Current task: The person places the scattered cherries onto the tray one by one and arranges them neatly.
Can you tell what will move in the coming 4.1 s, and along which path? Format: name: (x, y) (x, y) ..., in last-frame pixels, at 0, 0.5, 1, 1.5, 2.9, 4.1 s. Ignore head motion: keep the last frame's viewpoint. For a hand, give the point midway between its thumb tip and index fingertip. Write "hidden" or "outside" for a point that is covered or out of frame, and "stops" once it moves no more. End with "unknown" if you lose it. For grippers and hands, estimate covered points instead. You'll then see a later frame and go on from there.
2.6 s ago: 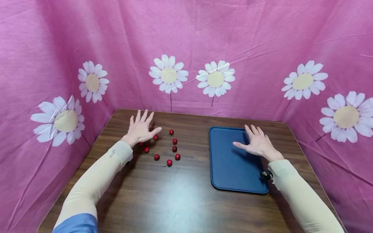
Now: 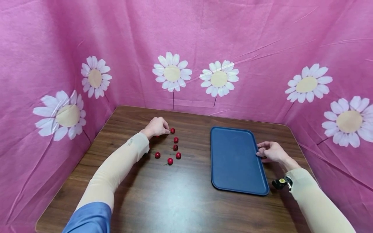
red cherry: (173, 131) (174, 131) (175, 131) (176, 132) (199, 126) (232, 134)
left hand: (172, 133) (174, 132) (175, 132) (177, 131) (204, 128) (238, 135)

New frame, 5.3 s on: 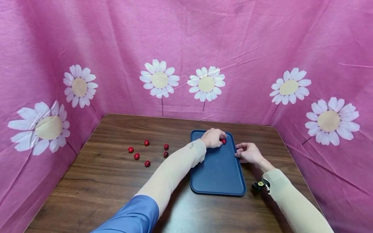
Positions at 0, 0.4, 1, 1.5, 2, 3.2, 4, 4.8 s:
left hand: (229, 140) (227, 139) (219, 143) (206, 144) (189, 137) (166, 150) (168, 149) (171, 146)

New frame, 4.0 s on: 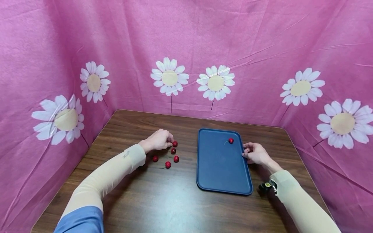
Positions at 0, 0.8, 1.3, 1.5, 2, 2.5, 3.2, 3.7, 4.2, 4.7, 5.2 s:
red cherry: (175, 144) (177, 141) (187, 137) (191, 137) (202, 135) (210, 135) (218, 138) (220, 140) stops
left hand: (175, 146) (178, 143) (188, 139) (192, 138) (204, 137) (213, 136) (220, 140) (222, 142) (222, 142) (221, 141) (215, 135)

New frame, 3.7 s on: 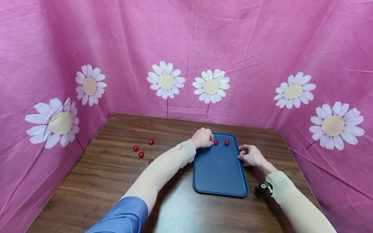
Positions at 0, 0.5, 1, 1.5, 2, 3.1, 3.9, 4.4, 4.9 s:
left hand: (218, 144) (218, 144) (217, 143) (211, 138) (201, 137) (176, 136) (153, 139) (150, 143) (151, 144)

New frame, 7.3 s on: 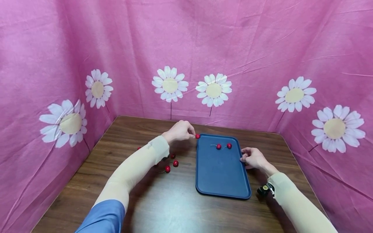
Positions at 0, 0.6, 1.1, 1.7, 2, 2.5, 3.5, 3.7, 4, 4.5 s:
red cherry: (198, 136) (206, 142) stops
left hand: (198, 138) (207, 144) (208, 147) (207, 146) (207, 145) (207, 145) (205, 138) (200, 139) (194, 139) (185, 141)

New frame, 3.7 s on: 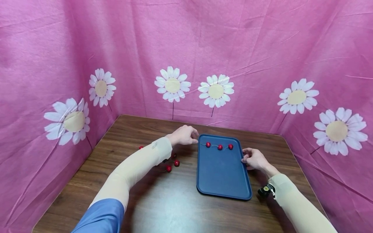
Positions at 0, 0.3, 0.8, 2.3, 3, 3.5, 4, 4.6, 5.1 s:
red cherry: (141, 148) (141, 148) (141, 148) (141, 148) (141, 148) (142, 149) (143, 148) (151, 147) (162, 146)
left hand: (202, 139) (196, 139) (187, 141) (153, 141) (140, 151) (141, 150) (142, 150) (150, 149) (162, 148)

